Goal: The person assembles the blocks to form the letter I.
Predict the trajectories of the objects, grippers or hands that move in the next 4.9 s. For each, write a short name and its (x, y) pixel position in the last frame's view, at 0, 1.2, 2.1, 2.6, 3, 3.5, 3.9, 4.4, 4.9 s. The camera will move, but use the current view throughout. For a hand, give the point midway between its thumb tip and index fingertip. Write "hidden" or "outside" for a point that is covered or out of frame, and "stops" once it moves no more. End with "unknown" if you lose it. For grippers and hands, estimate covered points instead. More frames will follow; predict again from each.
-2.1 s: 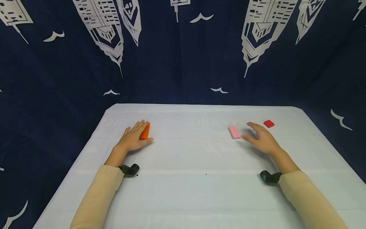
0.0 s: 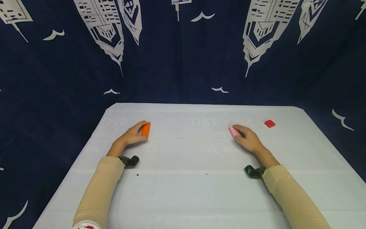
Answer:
orange long block: (146, 130) (146, 130) (147, 131) (148, 131) (150, 130) (153, 129) (158, 131) (165, 133) (171, 133)
left hand: (152, 130) (151, 131) (152, 132) (154, 132) (155, 131) (159, 131) (164, 133) (171, 135) (177, 135)

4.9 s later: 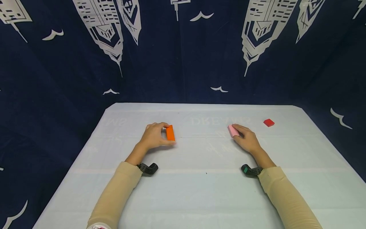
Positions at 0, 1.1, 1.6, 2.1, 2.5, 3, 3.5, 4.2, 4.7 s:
orange long block: (170, 133) (181, 134) (185, 134) (190, 136) (194, 138) (196, 140) (199, 141) stops
left hand: (176, 135) (187, 136) (191, 136) (196, 138) (199, 140) (202, 141) (205, 143) stops

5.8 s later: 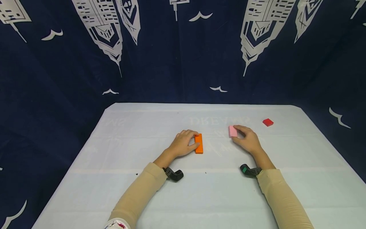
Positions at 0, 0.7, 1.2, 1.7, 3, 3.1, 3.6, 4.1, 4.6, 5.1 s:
pink rectangular block: (233, 131) (234, 133) (234, 133) (233, 131) (222, 135) (221, 136) (216, 138) (213, 140) (208, 144) (204, 149)
right hand: (238, 132) (238, 133) (238, 133) (237, 132) (226, 136) (225, 137) (220, 139) (216, 141) (211, 145) (207, 150)

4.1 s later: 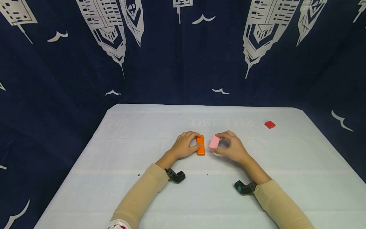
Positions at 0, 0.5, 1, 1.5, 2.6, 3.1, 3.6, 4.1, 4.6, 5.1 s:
pink rectangular block: (214, 142) (210, 145) (206, 150) (204, 154) (201, 162) stops
right hand: (217, 143) (212, 146) (209, 152) (207, 155) (204, 163) stops

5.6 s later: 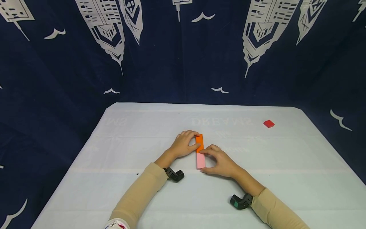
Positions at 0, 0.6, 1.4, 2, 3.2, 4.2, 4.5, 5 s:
left hand: (204, 140) (204, 139) (205, 150) stops
right hand: (204, 162) (204, 161) (204, 162) (204, 161) (205, 161) (207, 160) (212, 155) (226, 149)

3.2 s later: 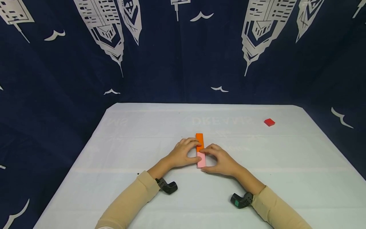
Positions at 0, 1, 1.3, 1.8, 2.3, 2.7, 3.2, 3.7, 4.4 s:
right hand: (205, 160) (206, 159) (212, 154) (226, 148) (236, 145) (243, 142) (249, 138) (256, 133) (265, 123)

